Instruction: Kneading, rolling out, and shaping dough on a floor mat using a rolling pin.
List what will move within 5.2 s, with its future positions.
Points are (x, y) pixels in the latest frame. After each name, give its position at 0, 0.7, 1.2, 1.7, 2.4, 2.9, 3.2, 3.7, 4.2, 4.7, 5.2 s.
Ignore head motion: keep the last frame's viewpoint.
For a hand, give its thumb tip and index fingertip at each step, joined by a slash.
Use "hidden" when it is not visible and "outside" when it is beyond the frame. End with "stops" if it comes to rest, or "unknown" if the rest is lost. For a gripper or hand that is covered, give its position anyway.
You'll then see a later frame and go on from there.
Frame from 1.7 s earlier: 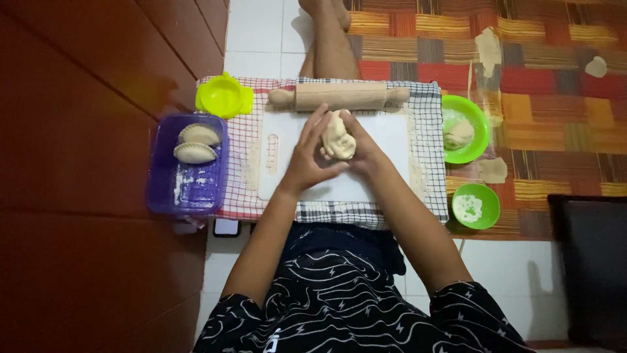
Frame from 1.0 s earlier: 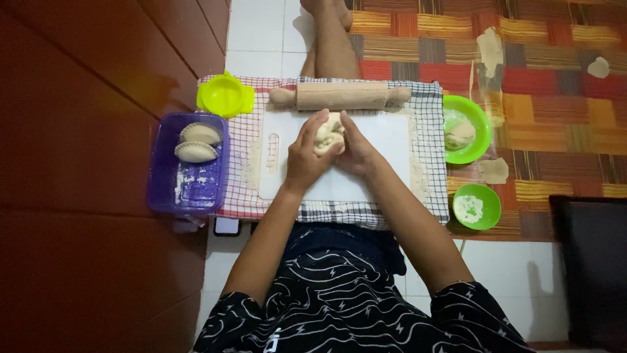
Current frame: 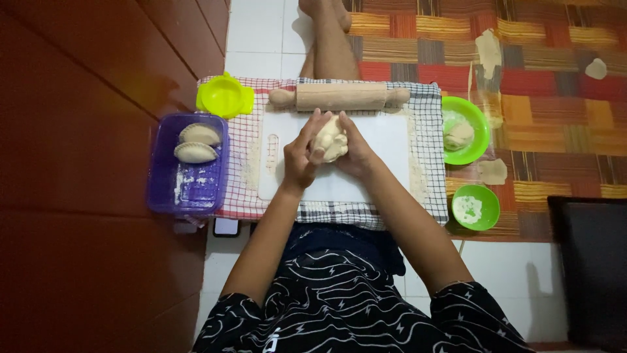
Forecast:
large lump of pale dough: (330, 139) (330, 145) (327, 141) (325, 142) (311, 134) (318, 135) (319, 134) (319, 135) (320, 136) (320, 132) (309, 137)
left hand: (325, 153)/(319, 111) (338, 167)/(329, 112) (347, 152)/(333, 120) (342, 148)/(329, 121) (307, 134)/(300, 103) (334, 142)/(316, 109) (322, 132)/(317, 111) (324, 130)/(319, 111) (332, 136)/(320, 109) (325, 134)/(297, 106) (309, 130)/(307, 121)
right hand: (346, 110)/(321, 126) (343, 114)/(320, 130) (337, 118)/(318, 127) (348, 115)/(314, 127) (323, 138)/(312, 115) (322, 139)/(315, 121) (325, 140)/(318, 115) (327, 125)/(313, 119) (323, 134)/(319, 117) (342, 120)/(325, 101) (334, 114)/(309, 102)

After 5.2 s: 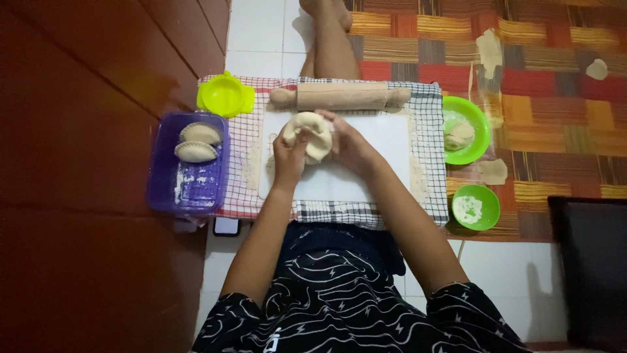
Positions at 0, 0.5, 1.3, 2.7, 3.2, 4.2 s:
large lump of pale dough: (309, 136) (309, 137) (328, 140) (299, 136) (300, 131) (327, 137)
left hand: (309, 129)/(307, 120) (315, 132)/(310, 111) (314, 132)/(322, 108) (292, 124)/(290, 114) (269, 119)/(297, 112) (348, 158)/(329, 112)
right hand: (334, 114)/(309, 102) (323, 138)/(316, 141) (342, 126)/(317, 123) (323, 157)/(308, 126) (308, 171)/(310, 107) (328, 126)/(329, 123)

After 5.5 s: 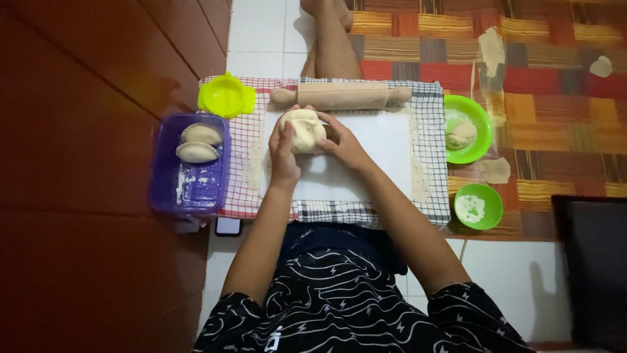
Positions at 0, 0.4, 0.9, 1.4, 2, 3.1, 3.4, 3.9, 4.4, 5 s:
large lump of pale dough: (303, 131) (313, 131) (314, 131) (315, 141) (318, 144) (318, 159) (317, 160) (314, 151) stops
left hand: (286, 122)/(294, 107) (310, 134)/(301, 105) (309, 127)/(301, 112) (300, 128)/(306, 113) (320, 133)/(321, 122) (320, 136)/(331, 138) (325, 137)/(332, 140) (300, 132)/(318, 131) (311, 141)/(326, 134) (319, 141)/(327, 133)
right hand: (312, 143)/(311, 112) (313, 140)/(311, 123) (316, 136)/(317, 123) (330, 139)/(313, 112) (317, 150)/(313, 123) (322, 166)/(308, 134) (317, 165)/(306, 132) (324, 146)/(308, 136) (324, 133)/(302, 147) (312, 156)/(313, 153)

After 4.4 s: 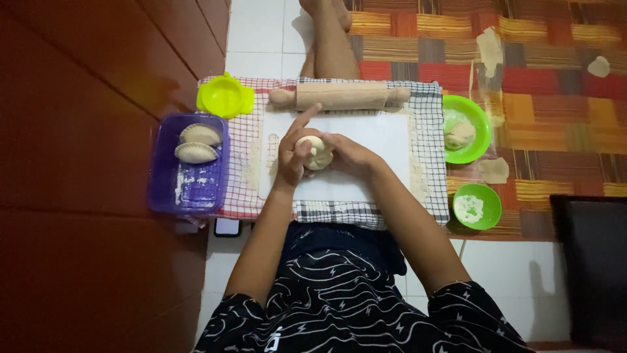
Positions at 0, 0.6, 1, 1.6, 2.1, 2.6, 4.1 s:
left hand: (311, 140)/(326, 134) (318, 141)/(326, 132) (313, 152)/(328, 131) (339, 155)/(330, 133) (317, 146)/(331, 135) (316, 146)/(331, 124) (332, 152)/(318, 113)
right hand: (323, 133)/(301, 146) (311, 156)/(312, 153) (325, 138)/(307, 148) (320, 151)/(311, 146) (317, 152)/(308, 143) (319, 149)/(308, 140) (332, 132)/(314, 121)

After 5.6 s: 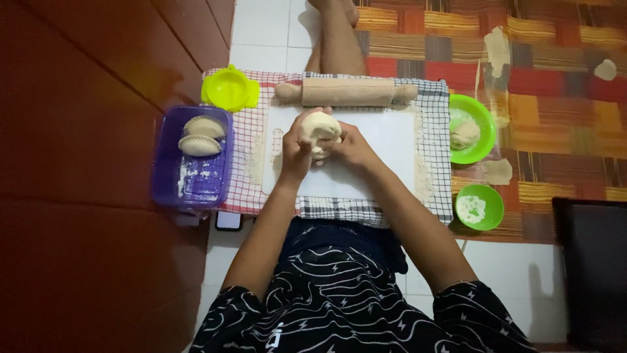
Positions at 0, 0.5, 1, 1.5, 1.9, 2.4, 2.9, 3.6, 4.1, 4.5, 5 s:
large lump of pale dough: (319, 134) (325, 133) (329, 135) (332, 138) (328, 137) (329, 138) (321, 136) (323, 153) (321, 157) (320, 159) (314, 158)
left hand: (302, 144)/(319, 109) (319, 125)/(327, 102) (324, 125)/(335, 108) (336, 142)/(339, 112) (298, 130)/(310, 97) (329, 145)/(327, 108) (322, 139)/(316, 106) (317, 142)/(330, 134) (328, 153)/(334, 140) (323, 152)/(335, 129) (322, 164)/(328, 125)
right hand: (317, 151)/(313, 137) (327, 134)/(318, 133) (334, 135)/(322, 131) (330, 138)/(322, 130) (338, 132)/(328, 126) (333, 129)/(328, 127) (350, 123)/(325, 113) (337, 154)/(316, 121) (324, 162)/(316, 131) (334, 157)/(317, 131) (316, 167)/(309, 148)

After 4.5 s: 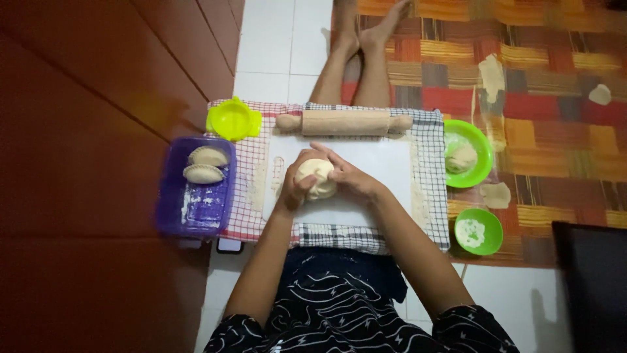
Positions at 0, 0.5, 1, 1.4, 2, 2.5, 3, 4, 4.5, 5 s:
large lump of pale dough: (316, 178) (311, 177) (304, 175) (305, 176) (313, 158) (311, 150) (306, 148) (314, 151) (322, 154) (324, 148)
left hand: (319, 173)/(330, 149) (318, 183)/(324, 145) (295, 173)/(310, 154) (311, 181)/(313, 149) (306, 168)/(314, 133) (322, 152)/(305, 134) (305, 147)/(300, 128) (318, 157)/(310, 124) (328, 159)/(331, 137) (326, 159)/(311, 126)
right hand: (330, 176)/(313, 150) (312, 185)/(305, 167) (314, 184)/(303, 172) (304, 184)/(304, 176) (330, 166)/(313, 153) (331, 153)/(311, 141) (324, 148)/(306, 145) (326, 148)/(305, 146) (336, 139)/(310, 149) (322, 143)/(323, 134)

